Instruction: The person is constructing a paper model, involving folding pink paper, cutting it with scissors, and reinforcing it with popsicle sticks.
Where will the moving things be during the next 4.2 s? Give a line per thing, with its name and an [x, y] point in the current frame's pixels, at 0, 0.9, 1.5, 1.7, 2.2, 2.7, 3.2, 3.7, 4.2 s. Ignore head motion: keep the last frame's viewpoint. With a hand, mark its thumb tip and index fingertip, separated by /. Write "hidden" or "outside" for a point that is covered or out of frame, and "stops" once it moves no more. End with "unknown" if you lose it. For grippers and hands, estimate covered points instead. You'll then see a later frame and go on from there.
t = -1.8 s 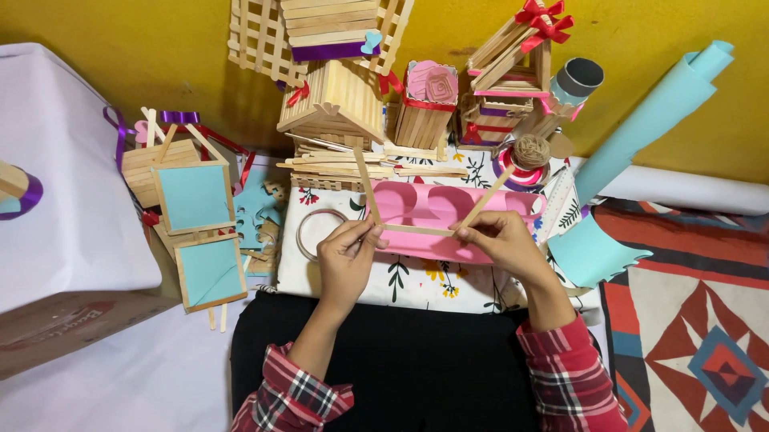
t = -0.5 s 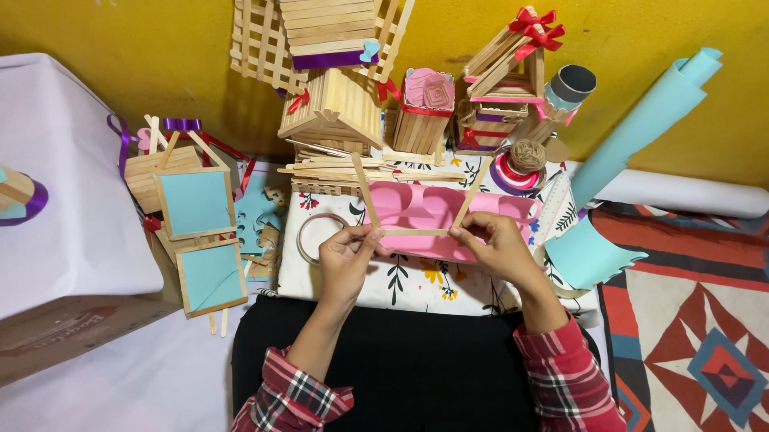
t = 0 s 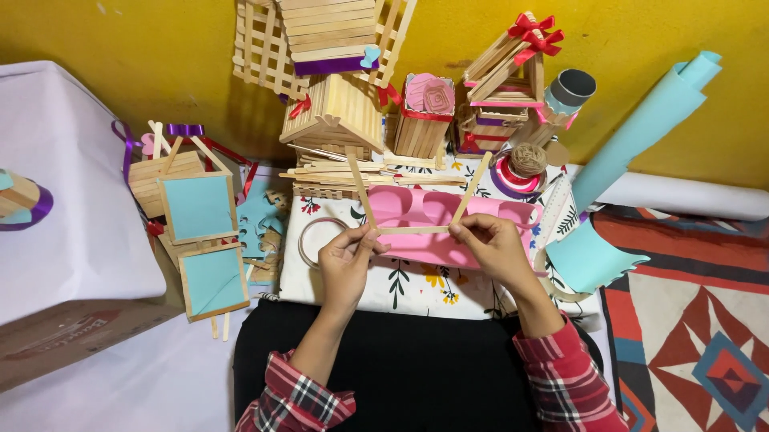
U-shaped popsicle stick frame: [413, 229] [415, 238] [404, 233] [402, 231] [403, 232] [393, 231] [447, 250] [447, 255] [439, 256]
left hand: [373, 232]/[374, 225] [381, 236]/[379, 232] [362, 230]/[367, 229] [362, 229]/[364, 227] [363, 230]/[356, 216] [351, 229]/[349, 214] [344, 226]/[361, 220] [321, 216]/[333, 210] [320, 221]/[326, 207]
right hand: [451, 228]/[449, 231] [450, 240]/[451, 243] [439, 229]/[439, 235] [440, 230]/[439, 236] [447, 228]/[442, 232] [429, 238]/[427, 235] [486, 241]/[485, 237] [484, 259]/[484, 252] [509, 256]/[514, 261]

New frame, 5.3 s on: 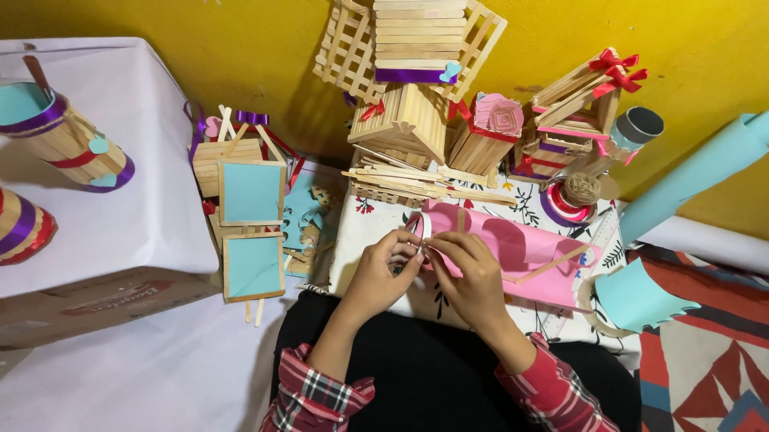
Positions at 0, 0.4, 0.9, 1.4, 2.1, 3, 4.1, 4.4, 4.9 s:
pink scalloped paper: [505, 252] [505, 252] [505, 252] [505, 252] [505, 252] [505, 252] [505, 252] [481, 263] [514, 262]
white tape roll: [416, 236] [400, 231] [398, 237] [397, 237] [393, 232] [402, 246] [402, 249] [390, 233] [370, 222]
single popsicle stick: hidden hidden hidden hidden hidden [455, 300] [482, 307] stops
black-handled scissors: hidden hidden hidden hidden hidden hidden [517, 229] [517, 229] [538, 246]
left hand: [422, 261]/[422, 243] [413, 253]/[408, 241] [413, 256]/[404, 249] [413, 256]/[404, 249] [411, 248]/[401, 235] [403, 244]/[399, 227] [408, 250]/[401, 226] [400, 244]/[392, 225] [383, 238]/[376, 223]
right hand: [428, 247]/[425, 239] [457, 219]/[446, 204] [417, 187]/[423, 187] [410, 190]/[418, 186] [427, 200]/[425, 185] [485, 319]/[483, 310] [607, 301]/[629, 279] [555, 260]/[555, 250] [561, 259]/[561, 251]

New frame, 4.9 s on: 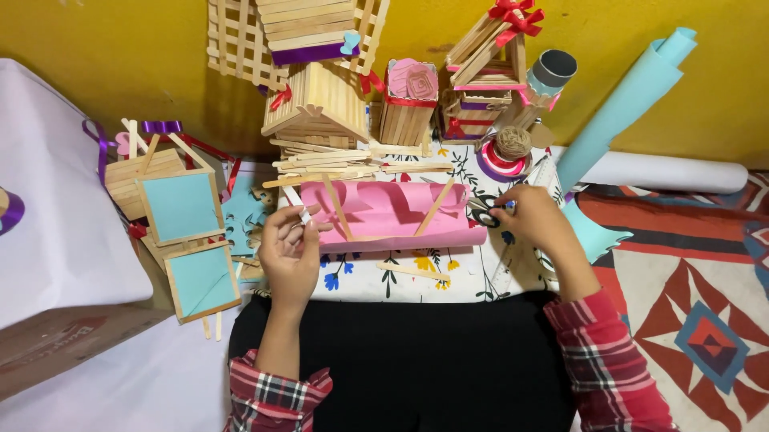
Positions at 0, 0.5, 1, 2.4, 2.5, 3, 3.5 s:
white tape roll: [298, 210] [366, 230] [413, 270] [417, 285] [416, 285] [419, 288] [426, 291]
black-handled scissors: [473, 206] [522, 191] [485, 280] [492, 213] [486, 215] [479, 214] [479, 214]
left hand: [311, 223]/[301, 209] [376, 258]/[360, 233] [415, 287]/[416, 256] [419, 292]/[416, 259] [419, 293]/[416, 257] [423, 293]/[420, 251] [428, 301]/[422, 233]
right hand: [498, 215]/[499, 208] [537, 218]/[548, 202] [511, 310]/[519, 283] [505, 231]/[518, 227] [495, 237]/[507, 232] [426, 263]/[422, 250] [444, 241]/[445, 244]

